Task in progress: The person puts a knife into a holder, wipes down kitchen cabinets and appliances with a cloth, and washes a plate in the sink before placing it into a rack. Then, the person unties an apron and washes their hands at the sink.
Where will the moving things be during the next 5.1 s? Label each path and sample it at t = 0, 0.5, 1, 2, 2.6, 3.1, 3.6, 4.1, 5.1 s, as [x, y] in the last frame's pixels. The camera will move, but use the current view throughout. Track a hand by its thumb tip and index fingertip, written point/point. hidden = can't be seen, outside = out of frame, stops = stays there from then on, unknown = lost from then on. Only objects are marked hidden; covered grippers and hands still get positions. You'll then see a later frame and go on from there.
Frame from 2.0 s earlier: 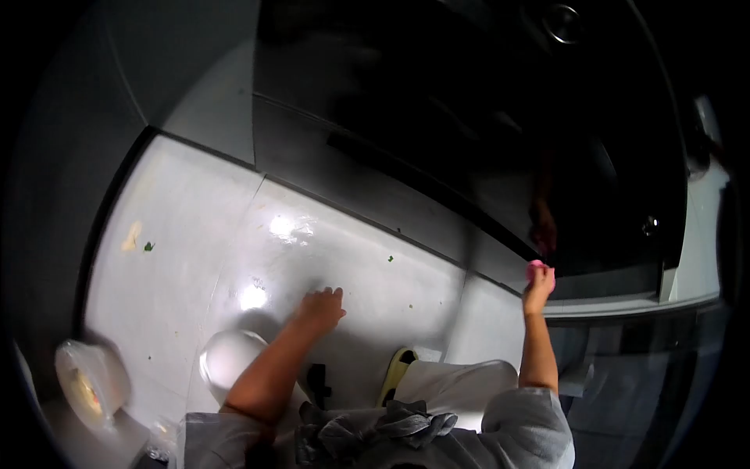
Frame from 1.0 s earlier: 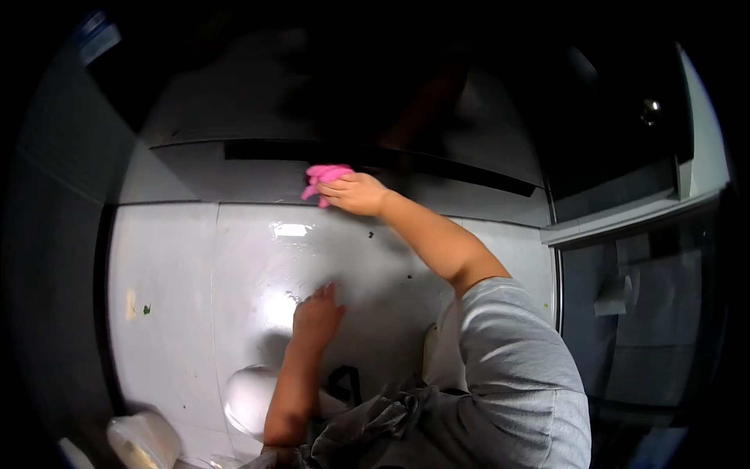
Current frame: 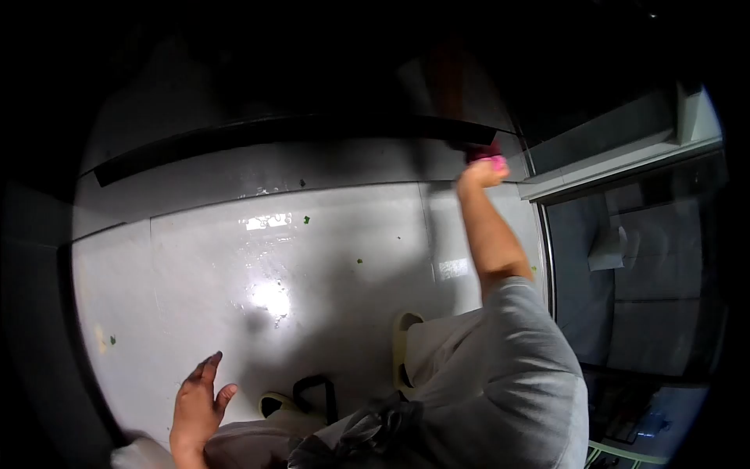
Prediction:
pink cleaning cloth: [492, 161] [452, 180] [120, 232] [58, 303] hidden hidden hidden hidden hidden
left hand: [236, 388]/[217, 356] [234, 395]/[213, 359] [204, 395]/[185, 358] [56, 294]/[57, 280] unknown
right hand: [494, 163]/[496, 160] [452, 176]/[455, 173] [122, 216]/[119, 217] unknown

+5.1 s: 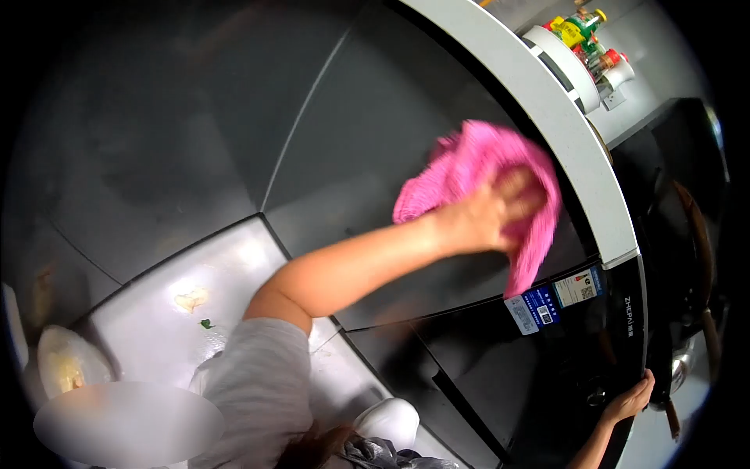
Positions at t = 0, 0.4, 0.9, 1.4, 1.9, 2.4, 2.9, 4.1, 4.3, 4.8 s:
pink cleaning cloth: [490, 188] [367, 73] [286, 234] [337, 232] [311, 275] [406, 276] [367, 317] [375, 226] [99, 131] [225, 15]
left hand: [508, 251]/[538, 208] [406, 84]/[398, 32] [295, 216]/[280, 215] [381, 255]/[357, 226] [335, 270]/[325, 267] [459, 307]/[453, 275] [398, 338]/[394, 334] [385, 254]/[402, 248] [142, 126]/[139, 107] [249, 42]/[261, 11]

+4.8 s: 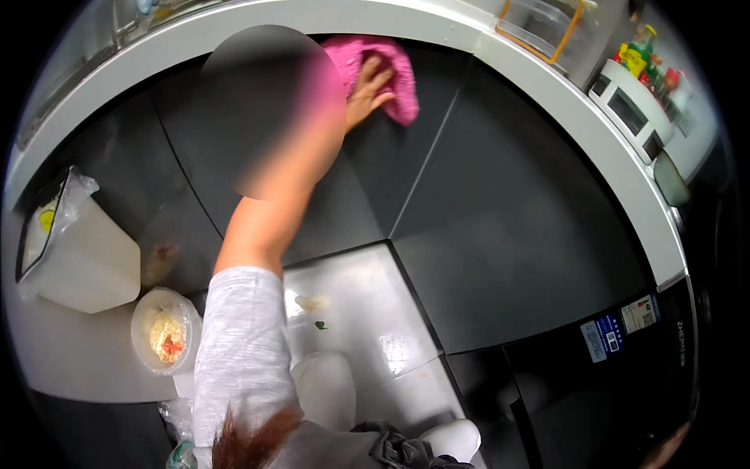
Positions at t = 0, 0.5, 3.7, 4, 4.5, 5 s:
pink cleaning cloth: [361, 76] [415, 85] hidden [178, 39] [443, 32] [361, 19]
left hand: [384, 100]/[389, 75] [431, 104]/[457, 96] unknown

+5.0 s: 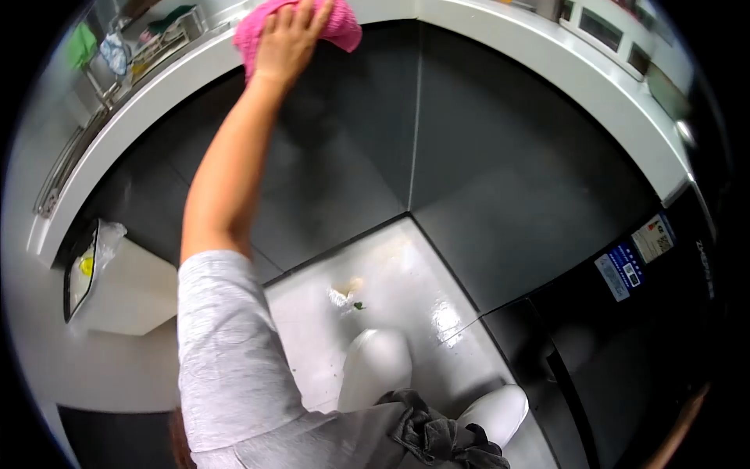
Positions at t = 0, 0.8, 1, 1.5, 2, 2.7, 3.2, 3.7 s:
pink cleaning cloth: [293, 28] [267, 154] [333, 232] [321, 105] [396, 150] [208, 183] [249, 227] [329, 244]
left hand: [304, 34]/outside [291, 169]/[290, 148] [334, 232]/[343, 225] [338, 120]/[345, 107] [405, 154]/[406, 148] [233, 184]/[228, 169] [271, 224]/[261, 216] [331, 249]/[334, 241]

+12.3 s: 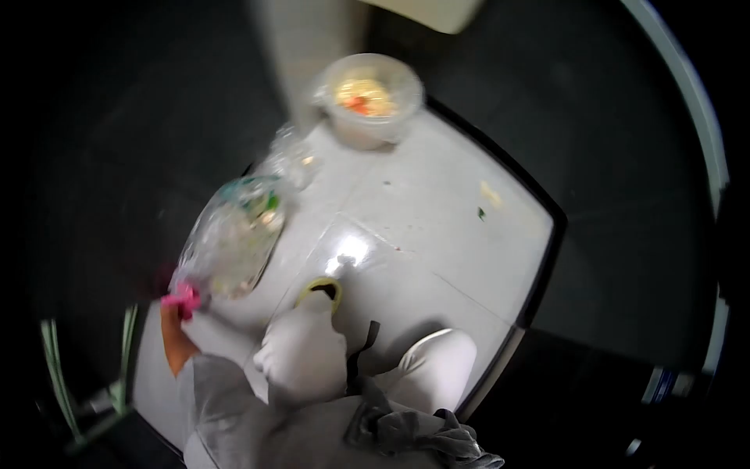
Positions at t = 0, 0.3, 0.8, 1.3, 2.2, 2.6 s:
pink cleaning cloth: [183, 299] [194, 352] [145, 347] hidden hidden hidden
left hand: [182, 286]/[184, 286] [193, 322]/[191, 324] [134, 335]/[129, 330] unknown

